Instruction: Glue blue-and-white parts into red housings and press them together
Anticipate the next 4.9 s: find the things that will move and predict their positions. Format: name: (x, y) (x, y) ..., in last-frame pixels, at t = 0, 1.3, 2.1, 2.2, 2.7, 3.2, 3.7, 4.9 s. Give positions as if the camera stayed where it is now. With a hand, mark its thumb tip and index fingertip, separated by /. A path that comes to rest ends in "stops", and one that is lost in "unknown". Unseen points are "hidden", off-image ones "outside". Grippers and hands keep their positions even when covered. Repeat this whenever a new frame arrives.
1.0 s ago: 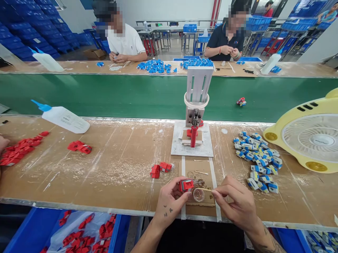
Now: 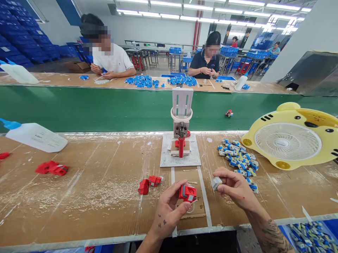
red plastic housing: (188, 193) (198, 184) (166, 149) (167, 147) (176, 145) (173, 141) (177, 143) (177, 143)
red plastic housing: (144, 187) (144, 187) (144, 187) (144, 187) (143, 187) (143, 187) (142, 187) (155, 197)
red housing with blue-and-white insert: (177, 143) (177, 143) (177, 143) (177, 143) (177, 143) (177, 143) (220, 168) (204, 117)
blue-and-white plastic part: (216, 183) (201, 176) hidden hidden hidden hidden hidden hidden
red press lever: (181, 148) (181, 148) (188, 150) (188, 138) (185, 155) (181, 143) (181, 146) (181, 146)
left hand: (187, 202)/(186, 182) (190, 190)/(192, 170) (168, 149)/(166, 144) (170, 150)/(168, 144) (181, 148)/(179, 143) (180, 143)/(179, 140) (152, 167)/(154, 161) (158, 196)/(159, 185)
right hand: (215, 187)/(210, 176) (200, 174)/(195, 176) (180, 139)/(187, 151) (181, 129)/(189, 146) (181, 148)/(183, 153) (176, 147)/(176, 148) (212, 172)/(212, 176) (196, 199)/(194, 205)

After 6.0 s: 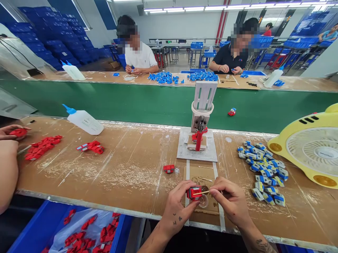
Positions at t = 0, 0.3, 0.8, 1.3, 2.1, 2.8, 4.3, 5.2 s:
red plastic housing: (194, 193) (194, 192) (192, 191) (186, 189) (195, 194) (182, 187) (207, 187) (206, 185)
wooden glue stick: (203, 193) (205, 194) (210, 195) (206, 197) (202, 190) (204, 197) hidden hidden
blue-and-white plastic part: hidden hidden hidden hidden hidden hidden (224, 187) (211, 186)
left hand: (200, 199)/(199, 188) (199, 196)/(198, 186) (195, 195)/(195, 187) (186, 193)/(189, 184) (202, 200)/(199, 191) (187, 191)/(184, 183) (209, 197)/(204, 177) (202, 190)/(208, 187)
right hand: (209, 188)/(208, 196) (211, 188)/(213, 199) (218, 190)/(220, 202) (207, 193)/(211, 205) (211, 186)/(211, 196) (206, 192)/(211, 201) (221, 192)/(220, 187) (209, 183)/(215, 187)

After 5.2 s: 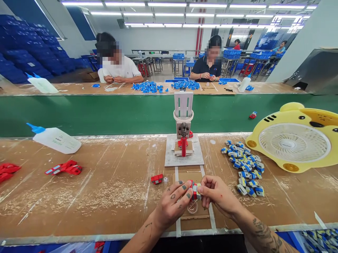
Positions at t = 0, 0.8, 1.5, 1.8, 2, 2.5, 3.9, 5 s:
red plastic housing: (192, 190) (192, 182) (163, 151) (177, 146) (182, 147) (179, 145) stops
red plastic housing: (157, 179) (157, 179) (157, 179) (157, 179) (157, 179) (157, 179) (156, 180) (174, 195)
blue-and-white plastic part: (198, 190) hidden hidden hidden (192, 145) hidden hidden hidden
red press lever: (184, 147) (184, 147) (183, 154) (187, 127) (190, 140) (190, 151) (184, 148) (184, 148)
left hand: (189, 196)/(195, 192) (187, 189)/(188, 178) (169, 151)/(168, 149) (180, 148)/(179, 144) (185, 148)/(185, 144) (182, 147)/(183, 143) (161, 184)/(159, 177) (174, 202)/(172, 187)
right hand: (194, 187)/(202, 191) (194, 183)/(189, 176) (173, 150)/(184, 157) (179, 116)/(189, 137) (179, 135)/(187, 149) (182, 152)/(189, 158) (203, 150)/(199, 149) (199, 198)/(199, 206)

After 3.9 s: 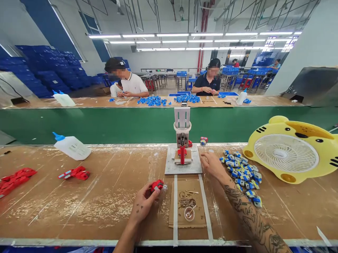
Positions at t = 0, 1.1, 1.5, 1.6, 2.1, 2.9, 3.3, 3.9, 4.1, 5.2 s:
red plastic housing: (157, 186) (173, 200) (180, 207) (182, 206) (185, 208) (180, 207) (179, 207) (174, 207) (180, 208) (172, 205)
wooden glue stick: hidden (194, 211) (197, 205) (194, 205) (190, 207) (191, 207) (193, 204) (195, 213) (194, 208) (193, 209)
left hand: (161, 189)/(160, 184) (172, 206)/(171, 193) (182, 215)/(182, 201) (185, 215)/(186, 202) (188, 213)/(189, 201) (181, 211)/(184, 201) (180, 211)/(182, 202) (174, 212)/(176, 201) (179, 214)/(181, 204) (173, 209)/(172, 200)
right hand: (202, 159)/(198, 158) (195, 204)/(196, 213) (203, 194)/(203, 207) (200, 194)/(201, 206) (194, 197)/(196, 209) (195, 198)/(200, 213) (200, 196)/(204, 210) (198, 203)/(204, 217) (200, 198)/(204, 212) (197, 195)/(202, 206)

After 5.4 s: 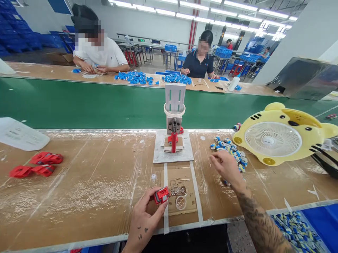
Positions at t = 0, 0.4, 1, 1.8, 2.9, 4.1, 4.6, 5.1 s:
red plastic housing: (162, 195) (167, 194) (183, 189) (179, 186) (167, 162) (173, 139) stops
bunch of red housings: (38, 165) (38, 165) (38, 165) (38, 165) (38, 165) (38, 165) (38, 165) (45, 167)
blue-and-white plastic part: hidden (212, 153) (202, 180) (186, 186) (176, 161) hidden hidden hidden
red press lever: (174, 143) (174, 143) (174, 143) (174, 143) (174, 143) (180, 148) (174, 143) (175, 145)
left hand: (163, 199)/(161, 190) (169, 201)/(167, 187) (184, 196)/(183, 182) (175, 193)/(185, 188) (165, 167)/(165, 159) (171, 144)/(173, 139) (172, 144)/(173, 140) (43, 158)/(35, 154)
right hand: (208, 157)/(207, 160) (204, 153)/(200, 149) (200, 188)/(196, 176) (181, 185)/(184, 188) (173, 158)/(174, 159) (171, 148)/(179, 154) (167, 145)/(169, 147) (198, 152)/(197, 151)

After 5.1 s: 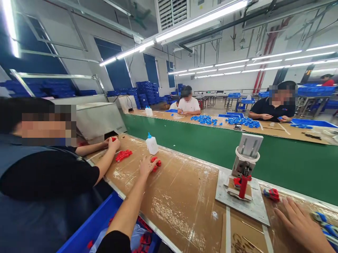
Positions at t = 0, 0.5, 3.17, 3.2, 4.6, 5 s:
red plastic housing: hidden hidden (224, 224) (224, 227) (246, 246) (243, 242)
bunch of red housings: (155, 163) (177, 169) (201, 180) stops
wooden glue stick: hidden hidden outside outside (258, 243) (259, 246)
left hand: (159, 158)/(157, 155) (179, 173)/(178, 167) (232, 226)/(227, 218) (234, 232)/(227, 218) outside/(249, 240) (239, 251)/(246, 232)
right hand: (277, 215)/(274, 213) (266, 189)/(263, 192) outside outside (269, 237)/(267, 252) (270, 241)/outside

